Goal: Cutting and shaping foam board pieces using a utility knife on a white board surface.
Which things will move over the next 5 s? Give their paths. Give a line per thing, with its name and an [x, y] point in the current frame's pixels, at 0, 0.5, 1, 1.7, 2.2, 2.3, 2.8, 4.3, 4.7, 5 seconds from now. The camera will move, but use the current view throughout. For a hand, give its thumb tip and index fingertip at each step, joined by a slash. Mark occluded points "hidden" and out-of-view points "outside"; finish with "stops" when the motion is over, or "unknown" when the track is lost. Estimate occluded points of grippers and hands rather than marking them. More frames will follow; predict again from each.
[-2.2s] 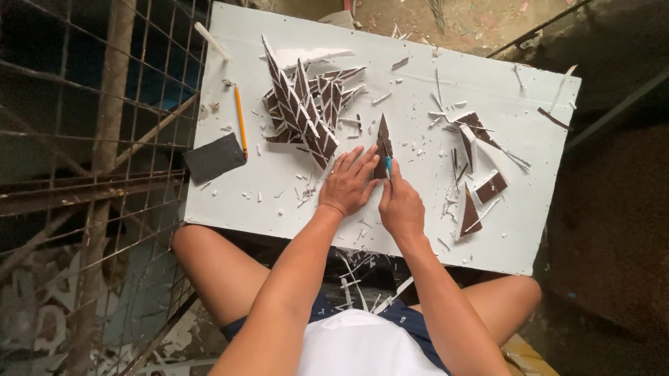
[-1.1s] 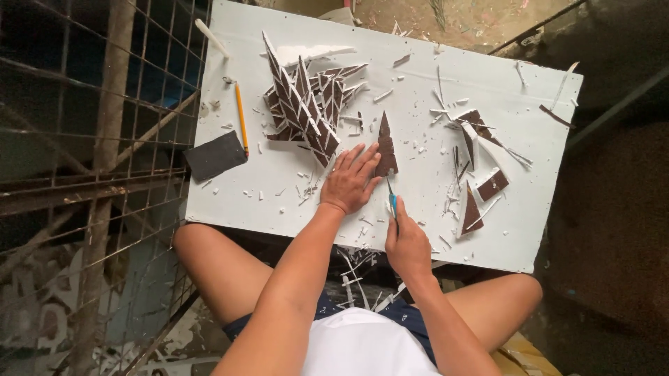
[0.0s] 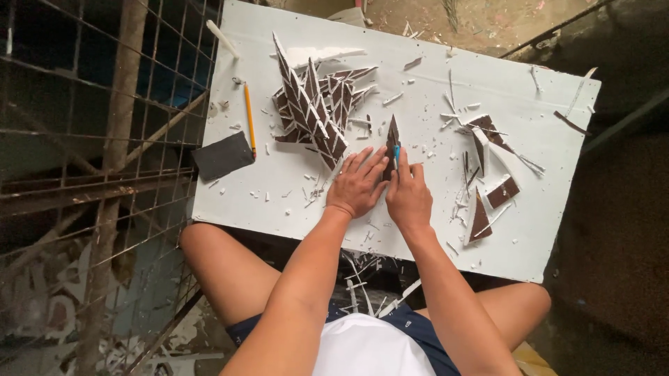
blue utility knife: [396, 154] [398, 197] [412, 156] [406, 149] [404, 147] [403, 148] [403, 152] [404, 163] [404, 169] [405, 176]
right hand: [395, 175]/[402, 150] [396, 220]/[402, 195] [410, 169]/[417, 150] [404, 158]/[409, 140] [403, 157]/[408, 139] [403, 158]/[408, 140] [403, 162]/[409, 143] [404, 175]/[408, 157] [405, 181]/[409, 163] [405, 188]/[409, 169]

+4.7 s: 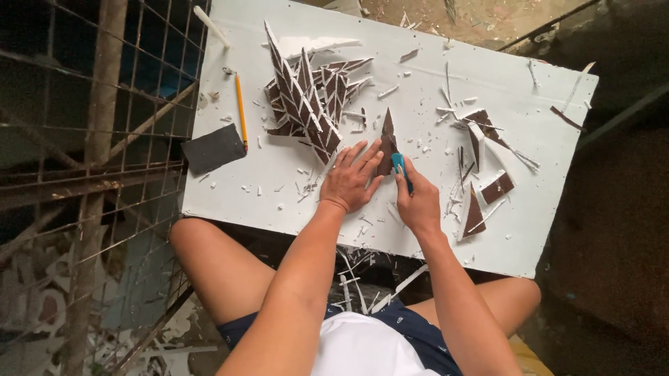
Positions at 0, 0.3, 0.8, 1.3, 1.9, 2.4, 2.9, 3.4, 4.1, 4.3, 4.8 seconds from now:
blue utility knife: [398, 164] [399, 171] [401, 183] [400, 194] [416, 188] [386, 146] [387, 146] [384, 155] [387, 148] stops
right hand: [398, 176]/[403, 158] [399, 183]/[403, 164] [401, 195]/[404, 177] [401, 207]/[405, 189] [414, 209]/[418, 182] [385, 170]/[390, 143] [385, 170]/[392, 144] [379, 176]/[390, 151] [385, 170]/[392, 144] stops

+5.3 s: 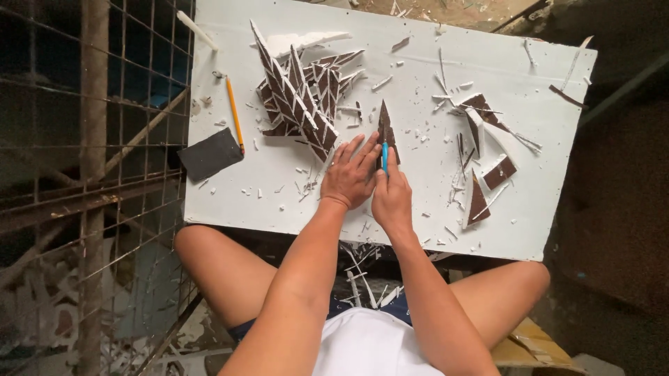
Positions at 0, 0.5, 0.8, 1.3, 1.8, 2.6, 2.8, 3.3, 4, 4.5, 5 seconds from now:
blue utility knife: [385, 154] [393, 196] [407, 167] [399, 138] [397, 145] [398, 114] [402, 95] [448, 171] [386, 77] [404, 159] [397, 156]
right hand: [381, 171]/[389, 147] [390, 215]/[396, 191] [406, 180]/[410, 165] [405, 151]/[406, 132] [402, 159]/[402, 147] [389, 135]/[403, 109] [403, 115]/[410, 90] [438, 184]/[454, 166] [386, 95]/[395, 74] [404, 180]/[409, 152] [398, 178]/[401, 151]

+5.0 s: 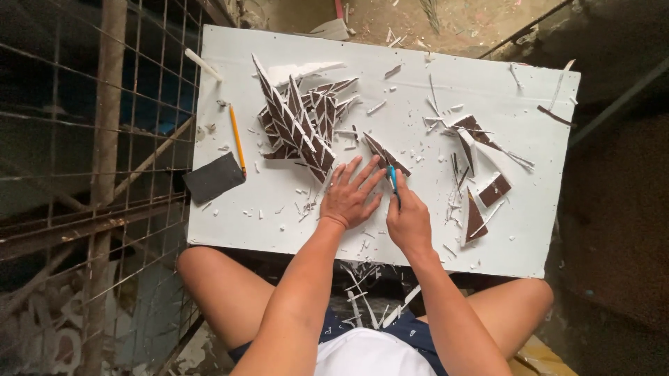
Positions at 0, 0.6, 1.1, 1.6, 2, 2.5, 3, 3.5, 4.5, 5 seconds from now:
blue utility knife: [392, 176] [395, 182] [406, 170] [389, 177] [386, 174] [387, 179] [397, 189] [393, 185] [387, 193] [399, 191]
right hand: [394, 198]/[396, 171] [402, 204]/[399, 178] [405, 184]/[410, 161] [391, 197]/[394, 172] [388, 193]/[391, 167] [392, 198]/[395, 173] [396, 213]/[402, 182] [392, 209]/[398, 178] [385, 219]/[391, 188] [397, 208]/[405, 184]

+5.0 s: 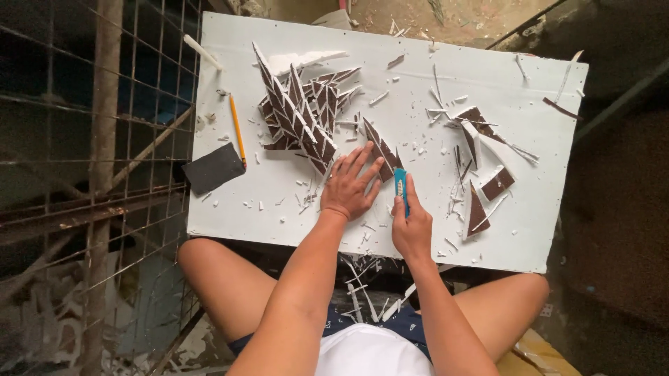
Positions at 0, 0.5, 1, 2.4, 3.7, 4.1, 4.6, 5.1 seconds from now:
blue utility knife: [400, 183] [395, 181] [391, 194] [404, 167] [394, 178] [398, 163] [395, 162] [396, 171]
right hand: [398, 200]/[407, 176] [395, 197]/[403, 173] [390, 210]/[395, 187] [399, 181]/[405, 172] [398, 202]/[398, 174] [401, 185]/[403, 159] [400, 181]/[399, 157] [401, 190]/[400, 165]

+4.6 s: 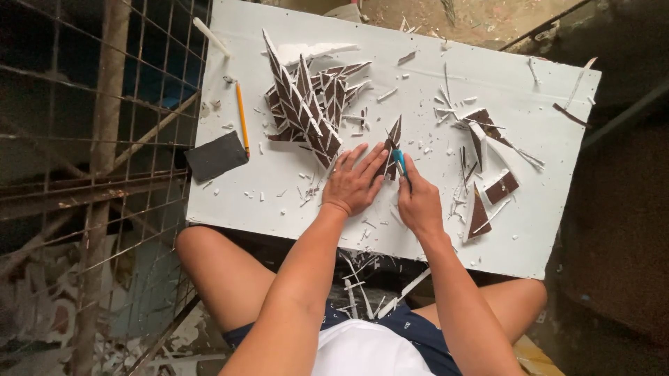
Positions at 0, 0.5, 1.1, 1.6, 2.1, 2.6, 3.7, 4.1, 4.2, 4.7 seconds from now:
blue utility knife: [399, 160] [399, 170] [425, 174] [390, 191] [391, 188] [390, 187] [396, 202] [394, 177] [392, 177] [395, 183]
left hand: [381, 177]/[388, 151] [381, 176]/[387, 151] [384, 177]/[383, 155] [385, 176]/[379, 163] stops
right hand: [403, 179]/[404, 155] [404, 189]/[404, 164] [414, 190]/[426, 173] [392, 210]/[393, 183] [393, 208]/[395, 180] [392, 208]/[393, 180] [398, 224]/[400, 195] [396, 198]/[399, 172] stops

